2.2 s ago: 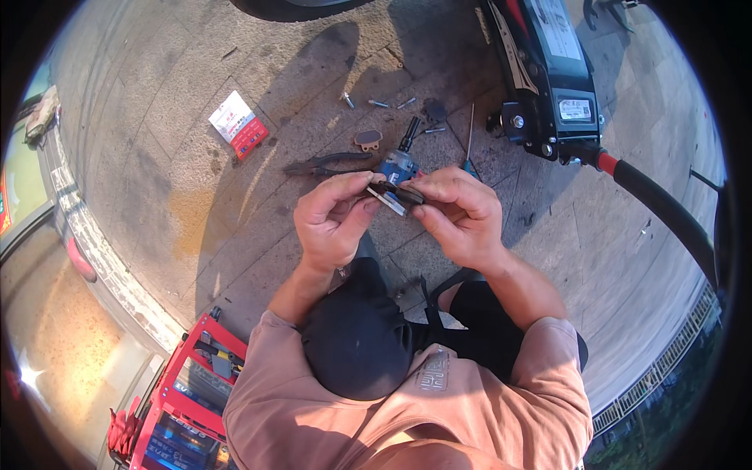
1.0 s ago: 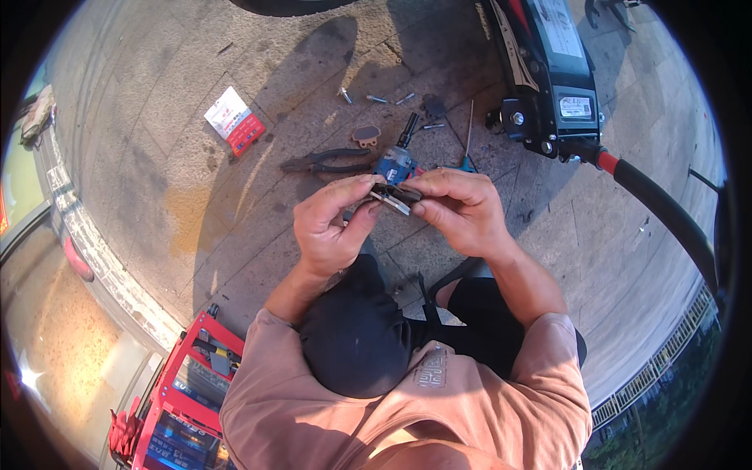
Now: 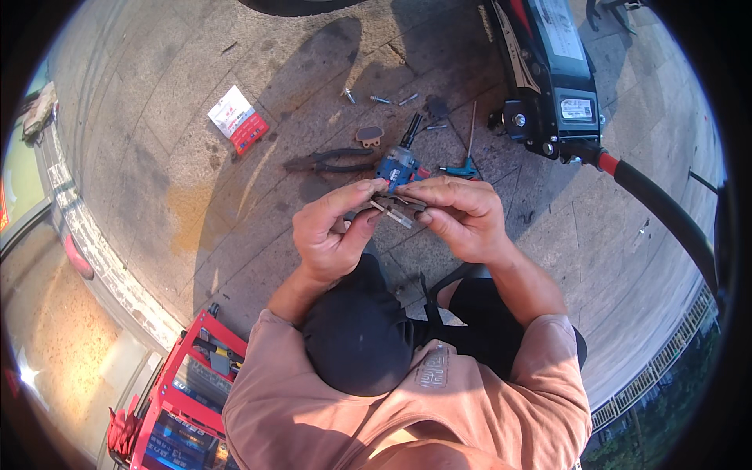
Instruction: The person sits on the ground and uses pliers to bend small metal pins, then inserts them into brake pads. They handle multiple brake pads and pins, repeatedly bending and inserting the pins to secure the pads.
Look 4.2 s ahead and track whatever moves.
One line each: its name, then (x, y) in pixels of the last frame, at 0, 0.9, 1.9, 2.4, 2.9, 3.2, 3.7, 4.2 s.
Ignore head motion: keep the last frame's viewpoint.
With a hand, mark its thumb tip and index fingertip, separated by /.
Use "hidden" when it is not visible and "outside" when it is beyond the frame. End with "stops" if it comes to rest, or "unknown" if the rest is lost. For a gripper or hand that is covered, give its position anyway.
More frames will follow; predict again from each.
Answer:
copper-backed brake pad: (391, 213) (386, 213) (386, 176) (324, 144) (323, 151) (321, 147) (347, 149) (314, 127)
dark worn brake pad: (408, 204) (409, 211) (401, 165) (445, 128) (398, 81) stops
left hand: (374, 214)/(366, 188) (376, 220)/(372, 190) (375, 178)/(368, 154) (314, 149)/(313, 131) (314, 155)/(327, 142) (309, 158)/(328, 143) (327, 149)/(347, 143) (317, 126)/(311, 122)
right hand: (417, 217)/(409, 194) (419, 231)/(410, 207) (414, 180)/(409, 160) (451, 139)/(452, 129) (402, 78)/(404, 70) (368, 146)/(359, 128) (366, 146)/(362, 140) (388, 143)/(386, 141)

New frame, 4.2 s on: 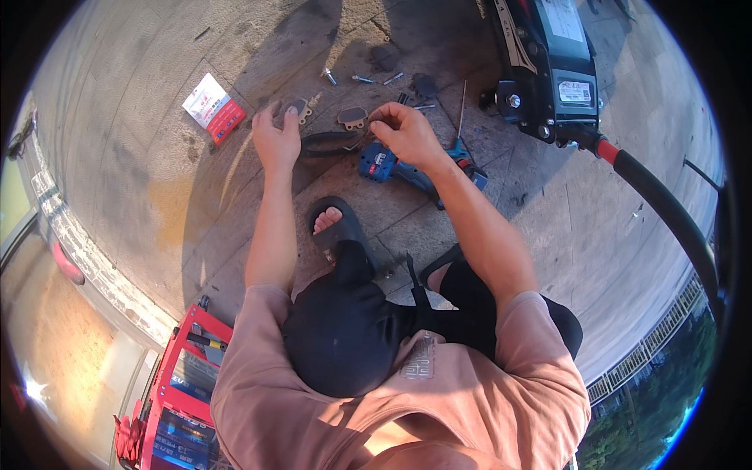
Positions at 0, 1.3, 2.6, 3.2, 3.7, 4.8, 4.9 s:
bent wire spring pin: (365, 132) (261, 175) (415, 119) (441, 127) (409, 128) (442, 158) (442, 158)
black-handled pliers: (320, 143) (299, 149) (516, 96) (491, 82) (486, 106) (504, 122) (504, 122)
left hand: (297, 110)/(290, 106) (265, 167)/(274, 164) (409, 140)/(405, 70) (427, 142)/(426, 96) (392, 121)/(403, 105) (422, 149)/(434, 139) (422, 149)/(435, 141)
right hand: (372, 126)/(370, 123) (323, 159)/(313, 131) (487, 141)/(493, 120) (452, 144)/(452, 113) (507, 141)/(506, 84) (532, 127)/(530, 83) (534, 127)/(532, 83)

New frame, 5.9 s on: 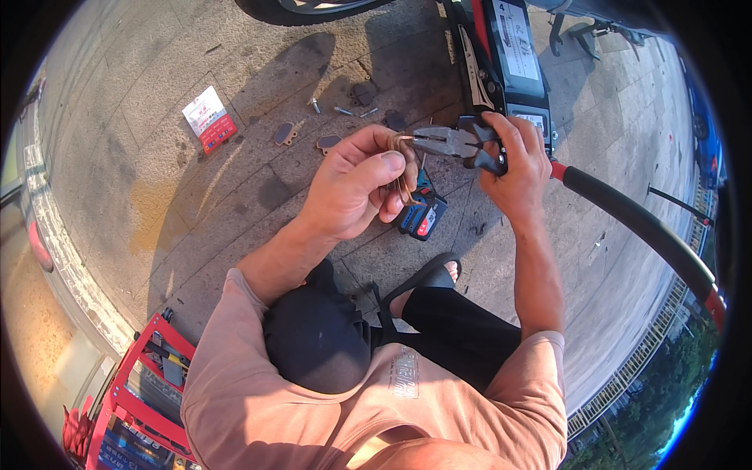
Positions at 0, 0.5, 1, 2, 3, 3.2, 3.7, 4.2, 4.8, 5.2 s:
bent wire spring pin: (404, 168) (404, 175) (410, 174) (413, 191) (419, 199) (420, 201) (416, 182) (413, 162) (397, 152) (401, 156)
black-handled pliers: (468, 145) (471, 147) (470, 148) (480, 157) (488, 160) (489, 163) (604, 162) (501, 137) (466, 171) (464, 176)
left hand: (390, 154)/(405, 150) (393, 162)/(406, 157) (401, 170)/(403, 160) (409, 183)/(411, 178) (415, 192)/(416, 183) (416, 196)/(415, 189) (402, 182)/(408, 159) (402, 166)/(408, 139) (398, 168)/(400, 141) (402, 172)/(405, 146)
right hand: (492, 147)/(488, 115) (496, 147)/(492, 116) (503, 152)/(496, 107) (508, 148)/(505, 120) (523, 156)/(517, 121) (520, 153)/(517, 122) (583, 155)/(587, 133) (489, 182)/(478, 158) (492, 200)/(482, 159) (495, 205)/(484, 162)

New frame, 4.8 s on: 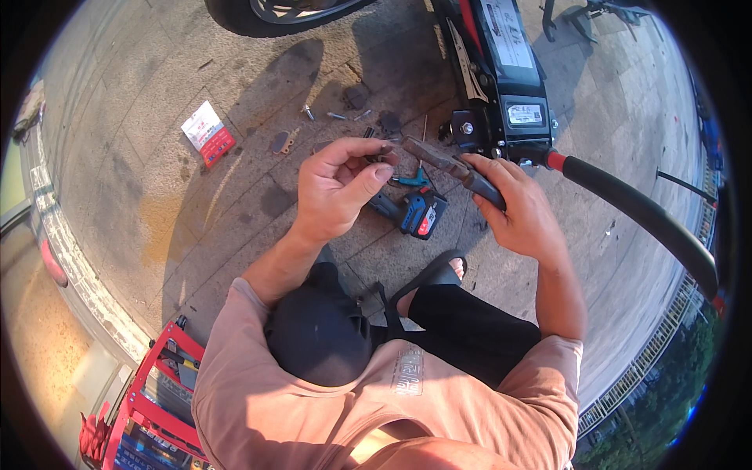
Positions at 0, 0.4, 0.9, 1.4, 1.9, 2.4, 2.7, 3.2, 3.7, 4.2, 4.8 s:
bent wire spring pin: (381, 157) (385, 161) (393, 167) (386, 159) (393, 159) (397, 163) (398, 159) (394, 160) (383, 157) (384, 149) (388, 154)
black-handled pliers: (456, 170) (454, 175) (462, 176) (450, 172) (456, 170) (456, 171) (458, 168) (476, 180) (462, 196) (456, 176) (455, 175)
left hand: (382, 173)/(382, 146) (386, 177)/(388, 151) (391, 179)/(397, 158) (393, 173)/(392, 146) (400, 178)/(400, 148) (406, 177)/(398, 152) (409, 173)/(401, 151) (386, 164)/(395, 145) (387, 174)/(389, 143) (382, 166)/(383, 136) (389, 167)/(391, 141)
right hand: (485, 198)/(471, 157) (488, 203)/(474, 159) (491, 201)/(484, 164) (486, 194)/(470, 153) (489, 197)/(477, 154) (474, 196)/(475, 164) (482, 191)/(474, 155) (490, 226)/(444, 181) (478, 236)/(463, 218) (484, 208)/(472, 158) (482, 209)/(471, 166)

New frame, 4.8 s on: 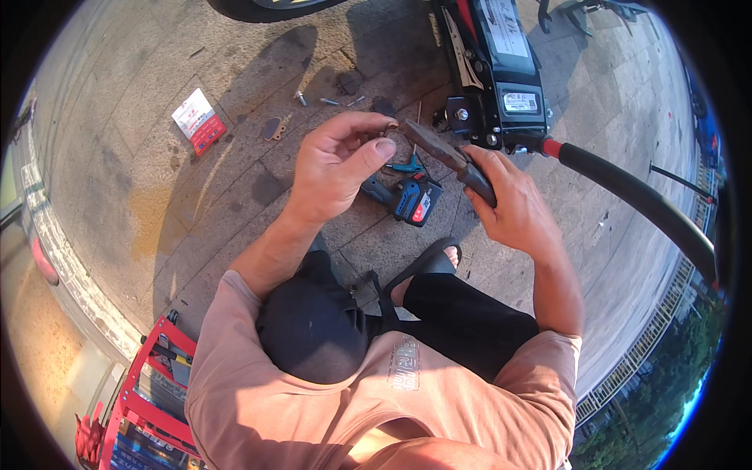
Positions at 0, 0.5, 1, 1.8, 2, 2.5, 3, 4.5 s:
bent wire spring pin: (385, 133) (388, 142) (392, 147) (397, 160) (395, 161) (396, 163) (386, 160) (388, 166)
black-handled pliers: (452, 157) (454, 161) (452, 174) (467, 182) (471, 180) (480, 170) (469, 168) (463, 179)
left hand: (387, 146)/(388, 120) (372, 133)/(389, 134) (380, 141)/(392, 141) (389, 146)/(400, 154) (386, 149)/(396, 156) (389, 153)/(395, 161) (375, 151)/(386, 155) (379, 154)/(384, 161)
right hand: (480, 191)/(468, 148) (485, 194)/(471, 150) (479, 207)/(462, 154) (505, 203)/(484, 151) (510, 204)/(485, 151) (526, 189)/(494, 141) (513, 185)/(483, 141) (497, 192)/(470, 141)

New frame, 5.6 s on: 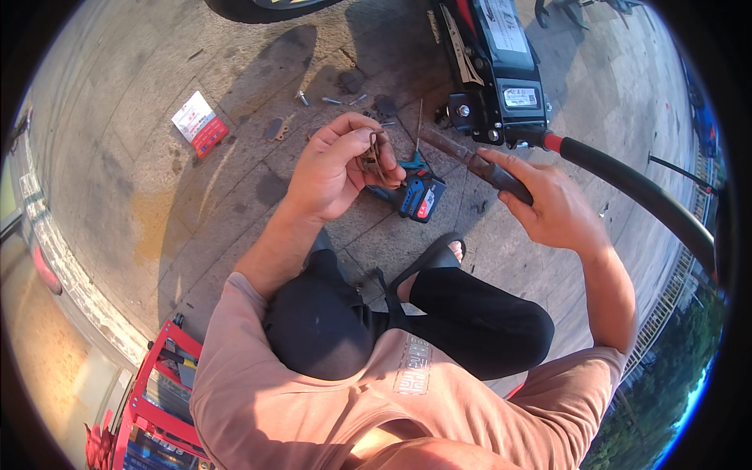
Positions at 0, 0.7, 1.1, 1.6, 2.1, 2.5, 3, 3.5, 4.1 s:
bent wire spring pin: (376, 156) (362, 123) (385, 144) (386, 154) (364, 137) (370, 136) (372, 139) (385, 144) (380, 136)
black-handled pliers: (476, 163) (456, 174) (454, 141) (429, 111) (447, 146) (450, 150) (446, 153) (455, 155) (446, 162)
left hand: (362, 134)/(377, 132) (335, 107)/(352, 103) (371, 152)/(378, 136) (383, 167)/(383, 139) (357, 155)/(368, 111) (362, 155)/(381, 122) (372, 155)/(382, 122) (384, 155)/(383, 141) (375, 150)/(371, 137)
right hand: (510, 197)/(485, 151) (476, 208)/(464, 172) (451, 173)/(444, 160) (428, 141)/(417, 121) (473, 177)/(456, 143) (492, 169)/(465, 128) (488, 170)/(461, 132) (491, 174)/(474, 132) (467, 182)/(464, 147)

